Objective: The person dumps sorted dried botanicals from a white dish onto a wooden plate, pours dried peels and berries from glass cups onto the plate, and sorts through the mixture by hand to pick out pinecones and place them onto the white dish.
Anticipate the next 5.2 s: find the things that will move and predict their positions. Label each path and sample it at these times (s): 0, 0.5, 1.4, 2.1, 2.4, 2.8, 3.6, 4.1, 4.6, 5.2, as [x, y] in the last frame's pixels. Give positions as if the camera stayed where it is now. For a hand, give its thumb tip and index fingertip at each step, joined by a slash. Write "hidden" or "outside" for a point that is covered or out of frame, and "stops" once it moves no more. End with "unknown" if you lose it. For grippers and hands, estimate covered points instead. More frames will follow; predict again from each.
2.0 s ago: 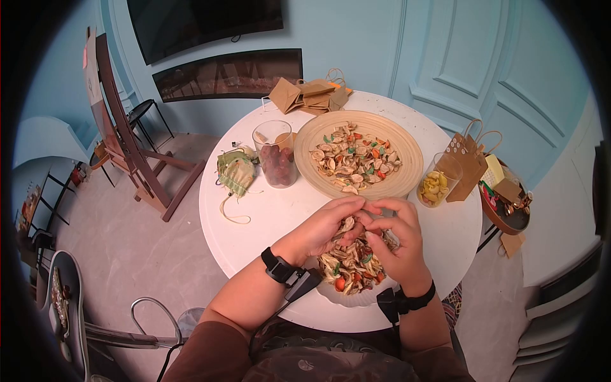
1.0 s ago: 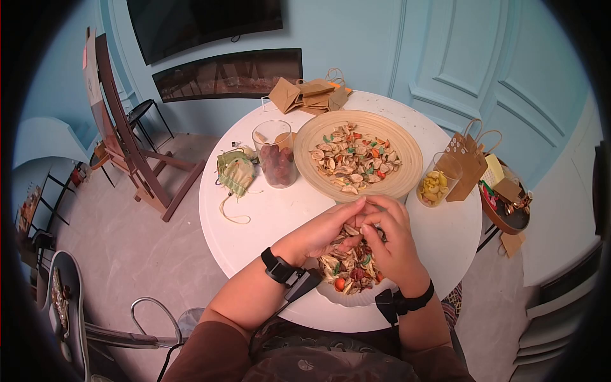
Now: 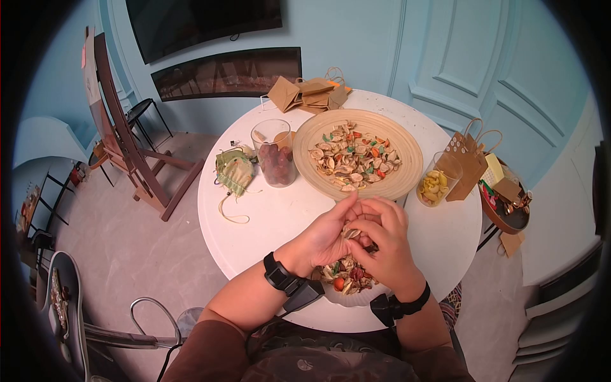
small handful of dried botanicals: [351, 232] [362, 223] [354, 217] [350, 213] [347, 211] [349, 214] hidden hidden hidden hidden
large handful of mixed dried botanicals: hidden hidden hidden hidden hidden hidden hidden hidden [366, 155] [351, 133]
left hand: [348, 190]/[379, 210] [362, 204]/[385, 209] [361, 200]/[371, 207] [353, 195]/[367, 214] [347, 190]/[369, 198] [346, 189]/[370, 194] [360, 168]/[367, 176] [382, 178]/[379, 152] [378, 167]/[375, 153] [361, 122]/[353, 130]
right hand: [356, 242]/[354, 226] [378, 219]/[384, 209] [397, 211]/[399, 203] [394, 213]/[393, 206] [389, 217]/[390, 208] [386, 222]/[387, 212] [390, 226]/[397, 222] [393, 235]/[399, 230] unknown

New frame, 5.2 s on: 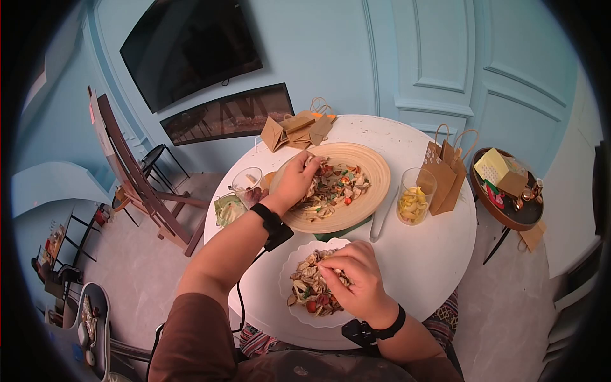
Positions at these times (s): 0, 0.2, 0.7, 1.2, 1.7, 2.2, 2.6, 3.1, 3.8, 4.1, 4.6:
large handful of mixed dried botanicals: [313, 170] [308, 171] [297, 171] [290, 184] [301, 186] [300, 204] [308, 240] [304, 245] [309, 241] [305, 240] [302, 239]
left hand: [319, 158]/[316, 166] [309, 155]/[311, 165] [295, 150]/[302, 159] [290, 168]/[294, 168] [289, 174]/[300, 169] [296, 179]/[303, 184] [304, 212]/[313, 217] [295, 218]/[305, 222] [299, 222]/[310, 219] [295, 220]/[305, 217] [292, 217]/[301, 215]

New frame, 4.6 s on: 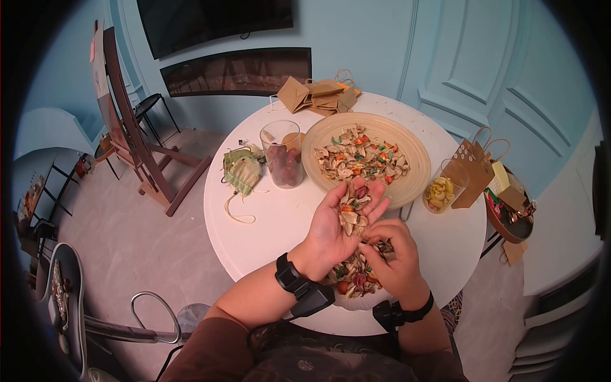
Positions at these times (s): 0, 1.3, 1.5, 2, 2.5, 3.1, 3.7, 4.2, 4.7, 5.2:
large handful of mixed dried botanicals: [353, 210] [354, 213] [355, 214] [356, 210] [357, 207] [361, 207] [361, 204] [363, 207] [357, 210] [364, 218]
piece of dried orange peel: [347, 208] [350, 218] [349, 219] [350, 221] [350, 222] [354, 224] [355, 229] [359, 230] [393, 218] [393, 221]
left hand: [342, 183]/[360, 183] [346, 184]/[364, 185] [344, 183]/[362, 183] [344, 184]/[362, 184] [344, 183]/[363, 184] [349, 188]/[369, 189] [348, 186]/[368, 188] [350, 189]/[371, 190] [349, 184]/[362, 198] [368, 190]/[376, 206]
right hand: [362, 248]/[368, 238] [363, 244]/[369, 237] [365, 245]/[372, 242] [366, 240]/[374, 232] [366, 246]/[372, 242] [353, 255]/[357, 230] [356, 265]/[360, 251] [364, 244]/[364, 234] [399, 231]/[396, 225] [391, 230]/[395, 222]

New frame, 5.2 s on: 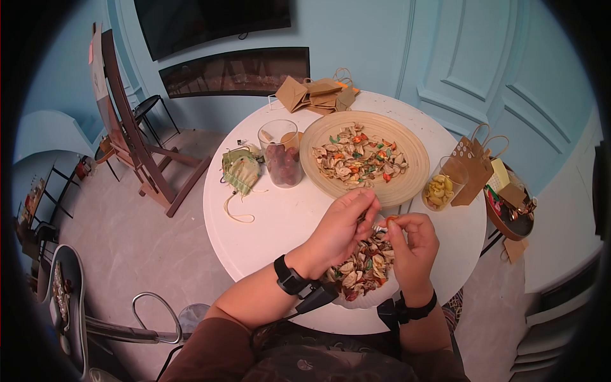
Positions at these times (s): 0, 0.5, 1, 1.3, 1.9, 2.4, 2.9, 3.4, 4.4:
piece of dried orange peel: [391, 219] [398, 215] [397, 218] [398, 215] [405, 213] [399, 214] [397, 215] [394, 217] [394, 221]
left hand: [366, 188]/[373, 204] [391, 212]/[393, 211] [388, 211]/[391, 215] [391, 211]/[392, 216] [364, 187]/[390, 209] [346, 177]/[382, 192] [340, 176]/[380, 188] [358, 186]/[384, 194] [388, 214]/[380, 218]
right hand: [389, 228]/[393, 220] [394, 220]/[397, 212] [390, 224]/[396, 216] [393, 223]/[398, 213] [405, 217]/[405, 205] [397, 218]/[397, 207] [393, 221]/[393, 209] [390, 222]/[393, 211] [378, 229]/[382, 231]

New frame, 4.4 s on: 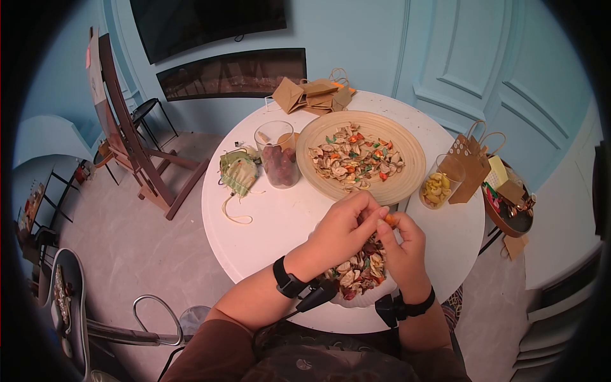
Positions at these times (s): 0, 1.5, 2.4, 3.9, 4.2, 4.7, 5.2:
piece of dried orange peel: [390, 220] [390, 220] hidden hidden hidden [389, 218] [382, 229]
left hand: [383, 212]/[376, 217] [387, 224]/[378, 233] [390, 223]/[376, 234] [390, 229]/[379, 239] [388, 225]/[378, 237] [385, 220]/[379, 234] [383, 210]/[380, 231]
right hand: [374, 227]/[379, 229] [394, 219]/[389, 231] [395, 221]/[387, 231] [395, 221]/[385, 237] [390, 220]/[385, 235] stops

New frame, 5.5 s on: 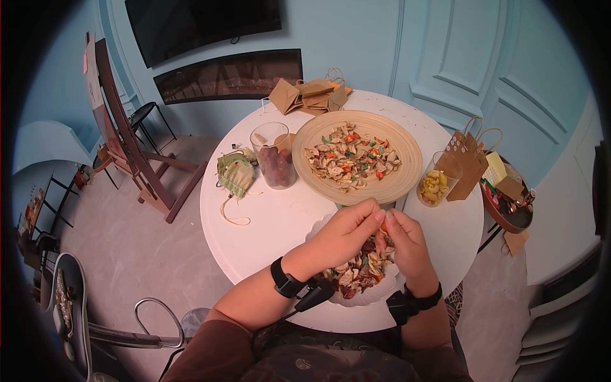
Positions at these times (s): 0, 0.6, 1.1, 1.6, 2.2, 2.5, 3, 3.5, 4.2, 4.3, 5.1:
piece of dried orange peel: [383, 225] [385, 226] [384, 227] [381, 228] [399, 210] [383, 222] [382, 277] stops
left hand: [382, 213]/[379, 230] [382, 216]/[376, 224] [381, 218]/[373, 224] [380, 214]/[372, 228] [371, 202]/[368, 213] [356, 189]/[357, 201] [347, 159]/[341, 154] [352, 181]/[345, 156] [385, 156]/[382, 139] [392, 166]/[393, 147] [365, 155]/[375, 149]
right hand: [387, 215]/[378, 234] [389, 215]/[381, 234] [388, 213]/[380, 232] [385, 217]/[381, 236] [405, 203]/[401, 211] [385, 216]/[387, 221] [383, 222]/[388, 221] [383, 228]/[388, 228] [383, 230]/[390, 229] stops

